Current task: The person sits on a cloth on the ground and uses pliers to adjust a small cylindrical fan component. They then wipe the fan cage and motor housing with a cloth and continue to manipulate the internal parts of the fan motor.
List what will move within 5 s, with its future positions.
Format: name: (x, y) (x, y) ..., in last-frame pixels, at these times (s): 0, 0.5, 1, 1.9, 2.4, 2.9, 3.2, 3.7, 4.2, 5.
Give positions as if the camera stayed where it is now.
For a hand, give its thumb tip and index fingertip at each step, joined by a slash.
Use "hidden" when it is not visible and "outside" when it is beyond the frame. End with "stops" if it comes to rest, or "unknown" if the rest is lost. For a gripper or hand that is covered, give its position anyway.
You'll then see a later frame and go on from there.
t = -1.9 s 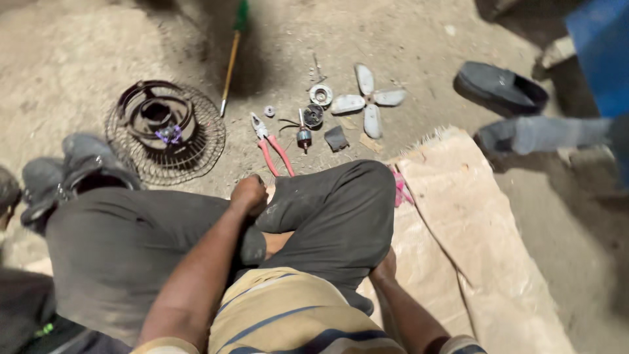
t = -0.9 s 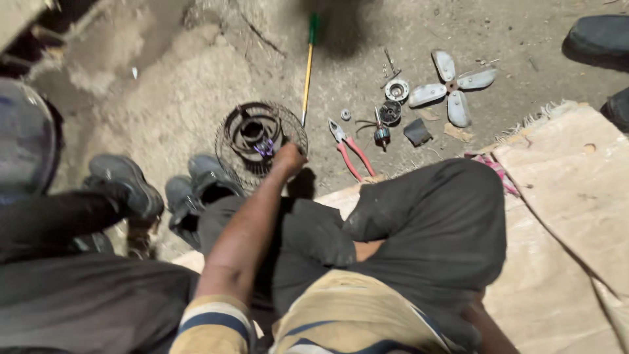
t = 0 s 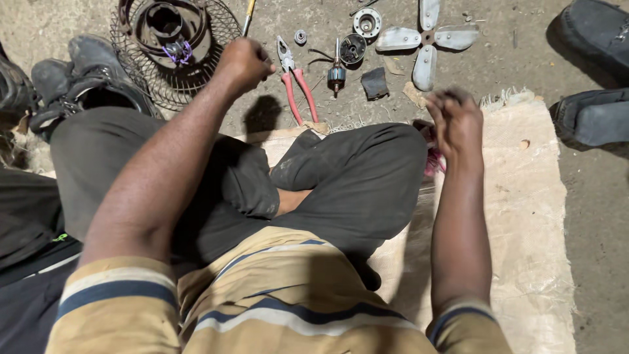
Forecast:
left hand: (274, 67)/(268, 68) (272, 85)/(265, 84) (271, 78)/(270, 80) (275, 76)/(279, 71) (300, 81)/(299, 70) (298, 85)/(297, 81) (297, 95)/(296, 78) (293, 46)/(288, 27) (291, 44)/(286, 33) (262, 105)/(264, 93)
right hand: (449, 101)/(450, 88) (382, 66)/(379, 67) (404, 36)/(371, 51) (324, 27)/(325, 23) (309, 83)/(309, 64) (302, 82)/(301, 77) (304, 94)/(301, 89) (340, 64)/(340, 62) (355, 62)/(356, 61) (302, 132)/(305, 128)

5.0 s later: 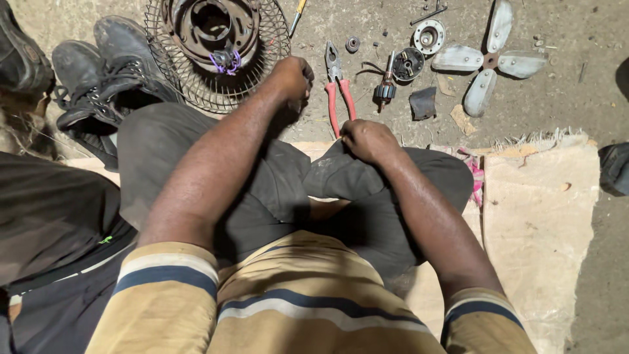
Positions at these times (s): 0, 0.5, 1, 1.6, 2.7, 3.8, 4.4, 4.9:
cylindrical motor rotor with shaft: (385, 90) (385, 90) (388, 88) (360, 96) (297, 138) (300, 179) (303, 194) (291, 195)
dark gray sandpaper piece: (423, 103) (423, 103) (423, 103) (423, 103) (427, 102) (338, 163) (342, 173) (332, 174)
left hand: (304, 96)/(309, 83) (318, 127)/(312, 108) (327, 137)/(323, 115) (331, 138)/(323, 108) (322, 140)/(312, 94) (321, 168)/(332, 125) (325, 160)/(341, 138) (328, 142)/(330, 153)
right hand: (343, 137)/(346, 131) (395, 101)/(402, 98) (391, 91)/(407, 87) (380, 82)/(375, 86) (433, 93)/(440, 86) (353, 153)/(345, 142) (355, 155)/(355, 147) (343, 162)/(345, 153)

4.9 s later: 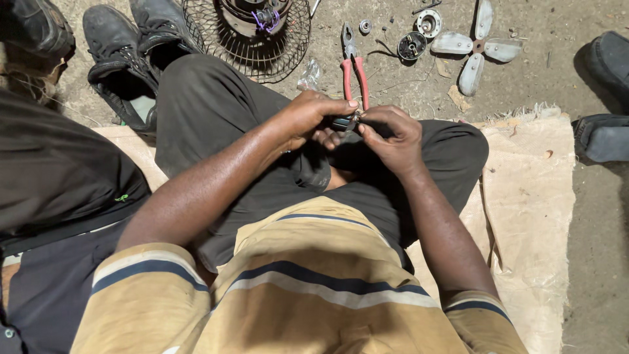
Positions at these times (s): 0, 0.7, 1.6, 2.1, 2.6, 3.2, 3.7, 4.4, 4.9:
cylindrical motor rotor with shaft: (341, 121) (346, 113) (366, 110) (336, 49) (375, 35) outside outside (349, 48) (357, 61)
dark gray sandpaper piece: (356, 134) (356, 132) (392, 122) (342, 44) (343, 53) (343, 53) (337, 48) (393, 55) (387, 81)
pink and white rag: hidden hidden hidden hidden (437, 106) (318, 144) (341, 154) stops
left hand: (351, 105)/(349, 121) (352, 91)/(349, 121) (365, 113)/(368, 105) (345, 56)/(323, 50) (358, 25)/(376, 35) outside outside (353, 76)/(358, 28) (362, 88)/(370, 40)
right hand: (363, 128)/(366, 118) (368, 122)/(369, 113) (421, 102)/(416, 93) (463, 145)/(471, 133) (454, 121)/(441, 103) (327, 148)/(325, 128) (352, 67)/(350, 41) (404, 61)/(410, 39) (403, 77)/(393, 61)

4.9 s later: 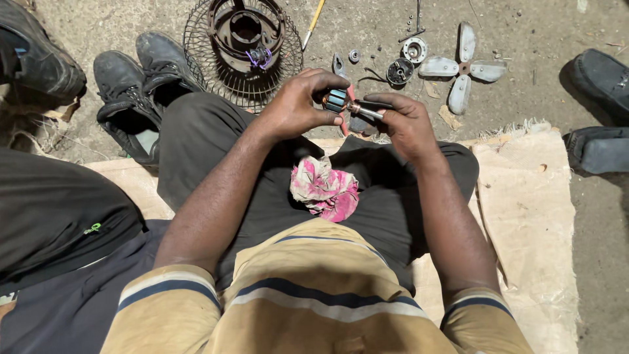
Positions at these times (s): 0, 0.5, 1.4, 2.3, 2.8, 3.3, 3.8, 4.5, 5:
cylindrical motor rotor with shaft: (336, 100) (346, 109) (350, 111) (349, 107) (354, 104) (344, 110) (347, 114) stops
dark gray sandpaper piece: (366, 116) (366, 123) (374, 124) (376, 124) (381, 118) (380, 119) (383, 122) (387, 122) (387, 119)
left hand: (343, 124)/(346, 82) (346, 124)/(359, 93) (349, 121)/(356, 103) (357, 125)/(355, 96) (342, 81)/(345, 85) (351, 86)/(354, 108) (355, 100)/(350, 105) (348, 88)/(351, 89) (358, 106)/(352, 108)
right hand: (380, 112)/(370, 98) (374, 110)/(372, 100) (371, 115)/(372, 106) (373, 112)/(373, 104) (377, 114)/(378, 106) (372, 117)/(372, 109) (373, 119)/(373, 113) stops

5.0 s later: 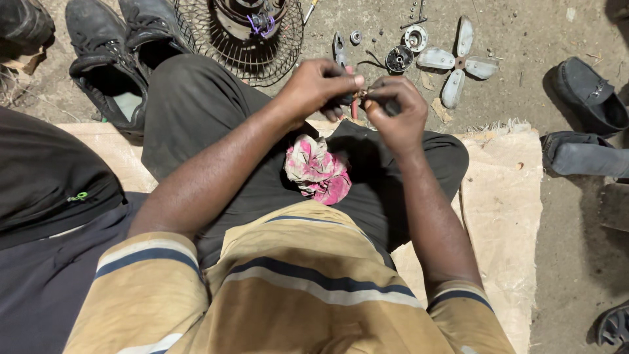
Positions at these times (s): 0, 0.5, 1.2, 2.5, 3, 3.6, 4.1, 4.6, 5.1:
cylindrical motor rotor with shaft: (346, 94) (335, 104) (347, 96) (345, 94) (344, 92) (346, 103) (348, 96) stops
dark gray sandpaper piece: (383, 104) (375, 114) (368, 112) (376, 113) (369, 112) (367, 118) (368, 116) (371, 110) (375, 108)
left hand: (355, 87)/(347, 89) (346, 78)/(344, 102) (358, 112)/(356, 91) (354, 106)/(348, 88) (357, 104)/(348, 83) (354, 118)/(354, 93) (356, 114)/(356, 85) (364, 111)/(364, 83) (349, 83)/(350, 71)

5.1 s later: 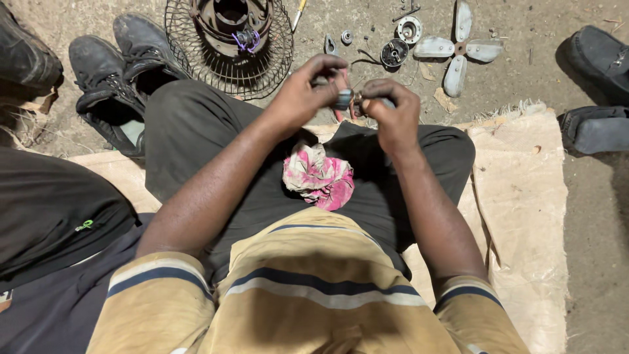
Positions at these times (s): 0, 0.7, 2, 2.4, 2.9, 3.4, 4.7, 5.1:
dark gray sandpaper piece: (371, 106) (376, 113) (371, 112) (359, 114) (361, 111) (364, 111) (367, 109) (375, 112)
left hand: (340, 84)/(342, 72) (344, 93)/(342, 95) (333, 80)/(336, 93) (346, 108)/(344, 73) (349, 114)/(344, 68) (347, 118)/(346, 79) (348, 114)/(342, 86) (346, 91)/(344, 100)
right hand: (367, 103)/(366, 94) (367, 108)/(365, 102) (363, 112)/(361, 107) (365, 106)/(362, 97) (366, 106)/(363, 96) (372, 105)/(367, 95) (360, 106)/(357, 100) (368, 110)/(366, 103)

